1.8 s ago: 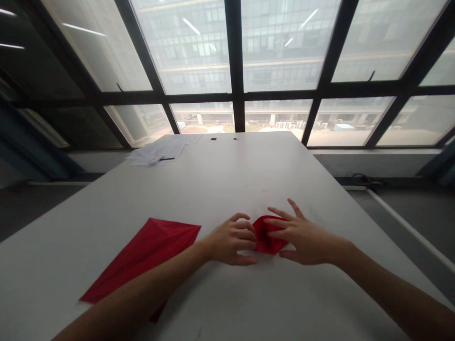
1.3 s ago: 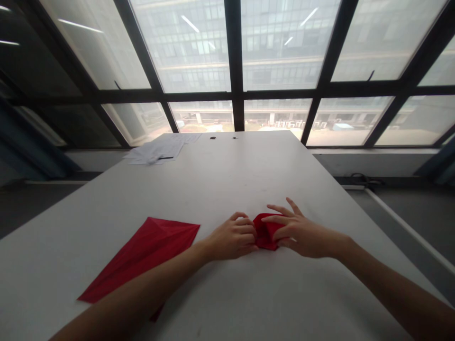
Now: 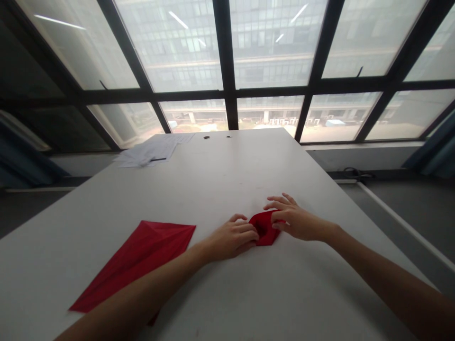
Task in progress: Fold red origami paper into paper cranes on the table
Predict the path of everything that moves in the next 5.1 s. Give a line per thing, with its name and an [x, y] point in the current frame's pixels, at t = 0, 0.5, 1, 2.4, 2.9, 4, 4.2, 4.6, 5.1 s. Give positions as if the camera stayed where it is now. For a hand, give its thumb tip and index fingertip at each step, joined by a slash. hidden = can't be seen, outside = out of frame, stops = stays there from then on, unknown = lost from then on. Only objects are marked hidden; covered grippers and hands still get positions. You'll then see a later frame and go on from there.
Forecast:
left hand: [256, 244]/[259, 243] [254, 243]/[261, 241] [254, 243]/[261, 243] [251, 230]/[258, 211] [244, 223]/[257, 210] [248, 231]/[264, 222] [252, 237]/[266, 229] [252, 223]/[259, 221] [252, 228]/[258, 223]
right hand: [276, 223]/[272, 228] [274, 220]/[272, 213] [280, 214]/[281, 217] [272, 225]/[264, 223] [268, 216]/[264, 207] [273, 220]/[266, 219] [271, 227]/[263, 219] [277, 238]/[273, 238] [277, 230]/[275, 227]

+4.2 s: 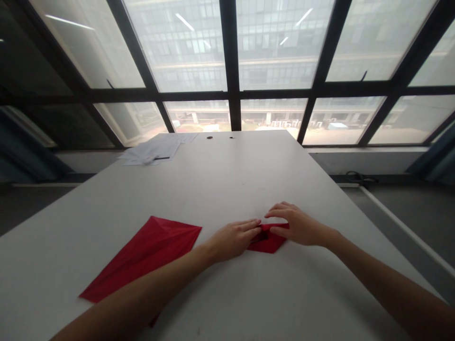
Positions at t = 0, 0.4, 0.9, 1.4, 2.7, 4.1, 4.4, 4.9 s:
small red folded origami paper: [268, 237] [267, 235] [268, 234] [263, 218] [258, 224] [259, 220] [257, 223] [257, 227]
left hand: [253, 238]/[268, 230] [253, 223]/[260, 222] [254, 229]/[260, 224] [251, 216]/[252, 208] [258, 230]/[254, 207] [246, 208]/[253, 211] [251, 213]/[254, 215] [255, 219]/[253, 220]
right hand: [273, 228]/[264, 220] [279, 240]/[275, 240] [279, 232]/[277, 228] [270, 211]/[271, 214] [265, 212]/[256, 212] [262, 211]/[260, 209] [261, 212]/[260, 211] [260, 214]/[258, 213]

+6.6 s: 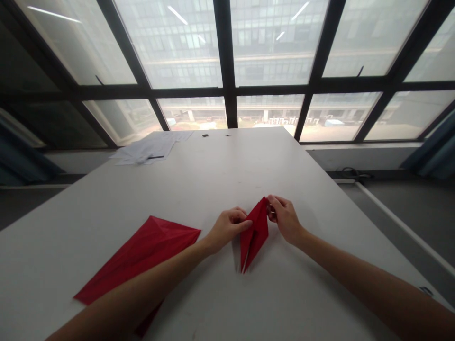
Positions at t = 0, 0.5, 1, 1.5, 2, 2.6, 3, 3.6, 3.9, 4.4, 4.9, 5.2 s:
small red folded origami paper: [255, 232] [250, 228] [251, 227] [249, 235] [244, 248] [245, 249] [246, 250] [246, 251] [246, 250] [245, 246] [246, 241] [246, 241]
left hand: [253, 221]/[249, 227] [250, 216]/[245, 200] [249, 215]/[248, 204] [252, 218]/[255, 223] [251, 215]/[254, 233] [254, 224]/[253, 236] [255, 226]/[248, 239] [254, 226]/[246, 239] [253, 224]/[244, 237] [251, 220]/[249, 232] [249, 216]/[252, 221] [250, 216]/[253, 220]
right hand: [267, 196]/[263, 205] [258, 208]/[256, 209] [253, 215]/[253, 215] [257, 208]/[257, 219] [253, 217]/[251, 223] [252, 218]/[252, 223] [252, 217]/[254, 224] [252, 218]/[254, 226] [252, 221]/[252, 225] [253, 218]/[254, 222] [252, 227]/[256, 235] [252, 229]/[257, 236]

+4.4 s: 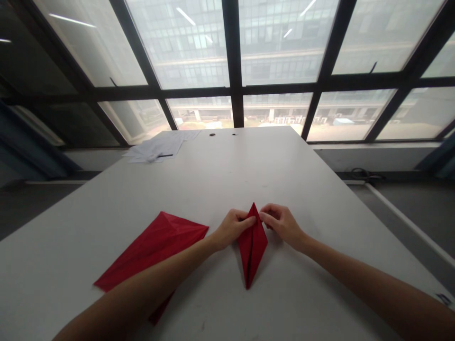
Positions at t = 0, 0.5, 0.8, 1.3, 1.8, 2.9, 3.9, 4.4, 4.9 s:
small red folded origami paper: [252, 243] [253, 238] [252, 239] [254, 237] [250, 242] [253, 246] [257, 252] [256, 255] [253, 240]
left hand: [258, 218]/[255, 230] [256, 214]/[259, 220] [257, 214]/[260, 218] [252, 208]/[258, 213] [255, 211]/[259, 220] [257, 214]/[260, 225] [259, 216]/[258, 226] [256, 212]/[257, 222] [256, 212]/[256, 220]
right hand: [259, 216]/[261, 220] [258, 225]/[263, 233] [258, 227]/[264, 234] [258, 219]/[264, 230] [257, 220]/[260, 231] [259, 220]/[265, 233] [260, 222]/[266, 233] [259, 225]/[262, 234] [260, 214]/[266, 228]

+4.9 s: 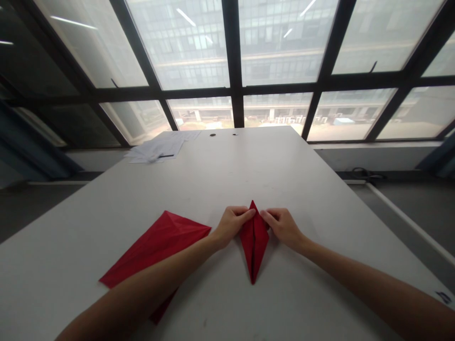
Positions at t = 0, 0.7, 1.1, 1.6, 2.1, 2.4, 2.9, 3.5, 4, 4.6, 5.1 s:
small red folded origami paper: [254, 240] [252, 241] [252, 242] [252, 239] [255, 240] [255, 224] [257, 220] [259, 213] [258, 227] [262, 223] [262, 222]
left hand: [256, 211]/[257, 220] [253, 209]/[254, 214] [255, 210]/[254, 216] [252, 207]/[256, 214] [246, 201]/[254, 206] [259, 214]/[260, 217] [254, 210]/[257, 211] [254, 211]/[252, 200] [252, 217]/[260, 209] [263, 241]/[266, 216] [263, 242]/[265, 215]
right hand: [260, 214]/[266, 228] [258, 226]/[261, 236] [258, 227]/[261, 237] [259, 223]/[261, 232] [259, 224]/[260, 232] [261, 214]/[258, 215] [260, 218]/[259, 207] [266, 207]/[268, 196] [267, 217]/[262, 217] [287, 199]/[277, 196] [280, 209]/[275, 196]

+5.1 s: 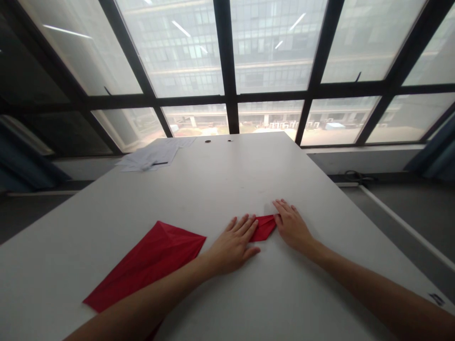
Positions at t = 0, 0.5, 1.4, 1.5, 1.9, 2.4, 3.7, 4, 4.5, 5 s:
small red folded origami paper: [259, 229] [259, 228] [259, 225] [259, 225] [258, 224] [256, 222] stops
left hand: [260, 250]/[261, 222] [256, 242]/[261, 223] [255, 241]/[259, 223] [254, 239]/[259, 225] [251, 226]/[256, 223] [252, 235]/[255, 226] [249, 232]/[250, 231] [251, 235]/[257, 224] [258, 255]/[255, 225] [241, 229]/[244, 216]
right hand: [276, 215]/[271, 201] [275, 215]/[272, 214] [289, 204]/[281, 200] [288, 204]/[281, 200] [286, 202]/[280, 200] [262, 232]/[260, 231] [268, 223]/[265, 227] [268, 226]/[265, 230] [269, 228]/[262, 229] [268, 228]/[261, 229]

